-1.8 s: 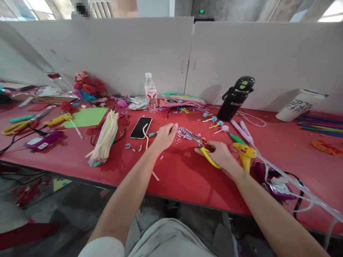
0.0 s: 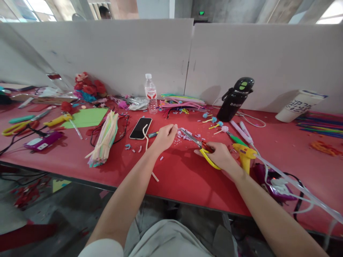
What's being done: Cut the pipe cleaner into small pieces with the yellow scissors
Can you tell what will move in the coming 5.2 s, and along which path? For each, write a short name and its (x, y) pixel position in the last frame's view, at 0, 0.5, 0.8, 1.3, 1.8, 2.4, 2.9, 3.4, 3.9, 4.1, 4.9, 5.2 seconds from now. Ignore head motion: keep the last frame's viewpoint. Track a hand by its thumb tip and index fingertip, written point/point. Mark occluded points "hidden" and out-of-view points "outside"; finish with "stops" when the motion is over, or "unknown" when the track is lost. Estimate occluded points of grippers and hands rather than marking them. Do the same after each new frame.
short pink pipe cleaner piece: (178, 128) (178, 128) (162, 151) (162, 151) (162, 151) (162, 151) (162, 151) (162, 151) (162, 151) (162, 151) hidden hidden
short pink pipe cleaner piece: hidden hidden hidden hidden (190, 139) (184, 130) (181, 127) (178, 126) (180, 127) stops
left hand: (177, 126)/(175, 136) (177, 126)/(175, 135) (170, 140)/(164, 145) (189, 139)/(191, 137) (191, 141)/(190, 140) (187, 131)/(185, 133) (181, 128)/(182, 129) (178, 124)/(175, 133) (180, 129)/(179, 127) (179, 127)/(179, 130) (179, 127)/(179, 133) (180, 127)/(178, 133)
right hand: (198, 153)/(213, 154) (198, 151)/(213, 154) (200, 148)/(214, 152) (201, 145)/(217, 149) (200, 146)/(216, 149) (200, 146)/(216, 150) (200, 147)/(214, 151) (200, 148)/(213, 151) stops

